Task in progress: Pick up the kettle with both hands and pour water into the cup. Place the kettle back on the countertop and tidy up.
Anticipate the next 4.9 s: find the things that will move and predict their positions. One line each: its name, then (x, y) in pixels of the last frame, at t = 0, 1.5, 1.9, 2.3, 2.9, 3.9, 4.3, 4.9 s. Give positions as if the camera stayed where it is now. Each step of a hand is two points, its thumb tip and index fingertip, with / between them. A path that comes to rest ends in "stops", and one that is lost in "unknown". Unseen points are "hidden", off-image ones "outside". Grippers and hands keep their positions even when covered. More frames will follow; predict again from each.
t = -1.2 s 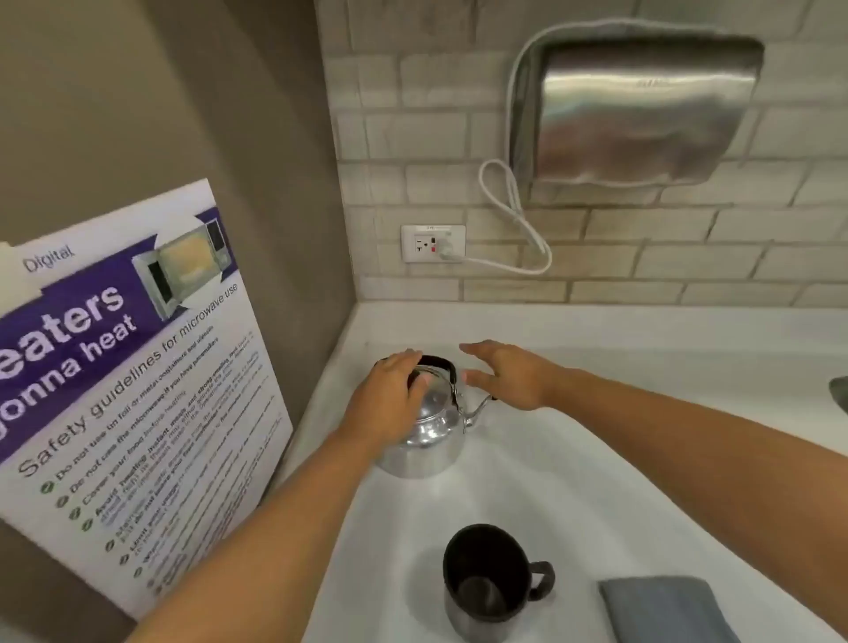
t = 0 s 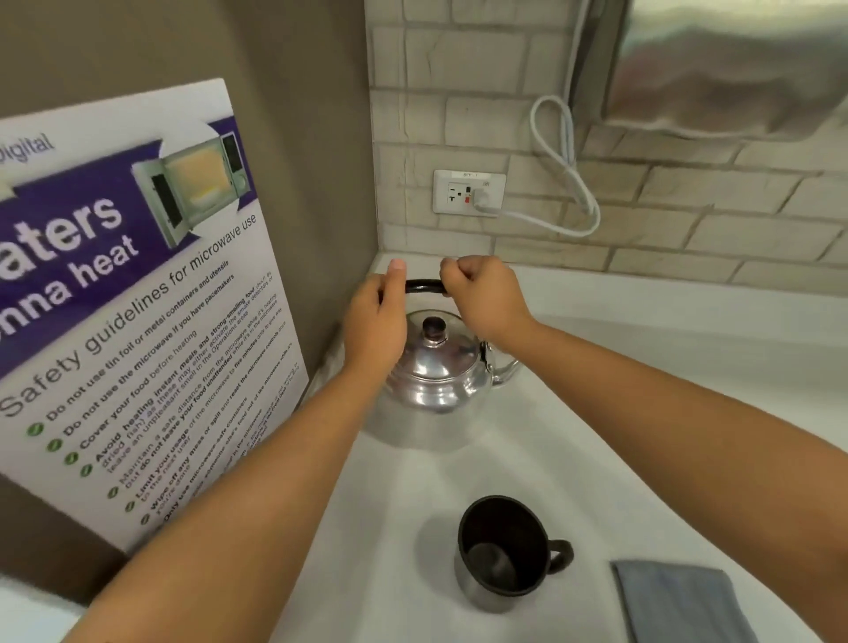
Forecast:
silver kettle with black handle: (433, 371) (411, 506) (421, 483) (416, 479) (414, 461) (413, 478) (428, 465) (428, 391)
dark brown mug: (504, 553) (547, 531) stops
left hand: (398, 260)/(408, 292) (428, 331)/(405, 391) (468, 322)/(440, 375) (481, 310)/(453, 362) (508, 300)/(464, 344) (448, 328)/(423, 382) (416, 293)/(378, 328) (400, 268)/(384, 297)
right hand: (446, 262)/(457, 298) (599, 487)/(599, 543) (599, 487)/(602, 547) (600, 488)/(601, 545) (599, 488)/(604, 548) (598, 487)/(601, 547) (599, 488)/(599, 546) (577, 312)/(569, 343)

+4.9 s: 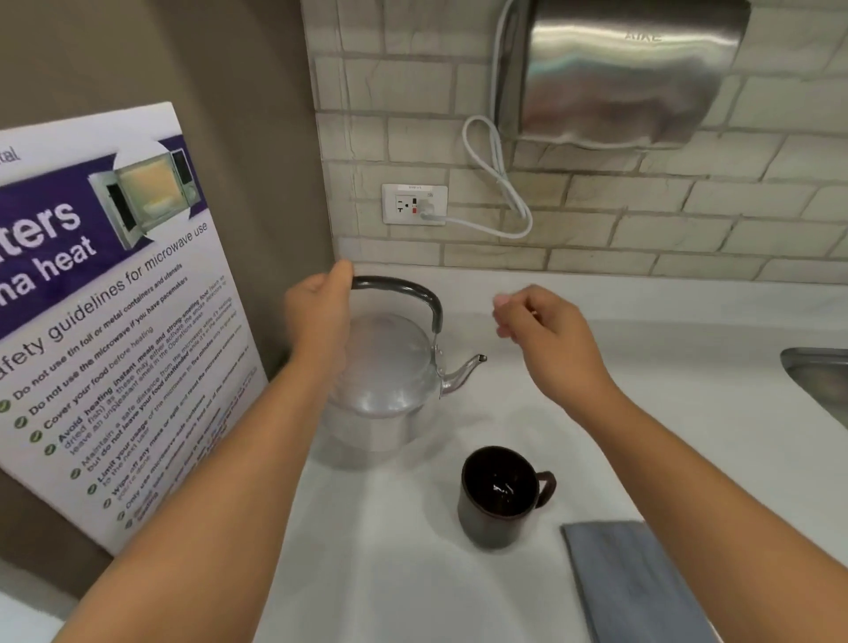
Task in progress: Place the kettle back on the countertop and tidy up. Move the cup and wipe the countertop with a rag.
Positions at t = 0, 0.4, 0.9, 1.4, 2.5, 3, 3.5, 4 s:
folded gray rag: (633, 586) (633, 586) (633, 586) (633, 586) (564, 458) (463, 427) (575, 531) (572, 598)
left hand: (347, 269)/(332, 294) (358, 293)/(356, 312) (352, 284)/(356, 317) (370, 308)/(351, 338) (529, 541)/(494, 467) (523, 540)/(490, 467) (533, 545)/(494, 468) (534, 559)/(490, 468)
right hand: (500, 295)/(499, 323) (398, 294)/(413, 305) (394, 296)/(409, 304) (399, 312)/(420, 332) (563, 450)/(564, 418) (472, 459)/(452, 415) (566, 534)/(566, 480) (562, 616)/(560, 542)

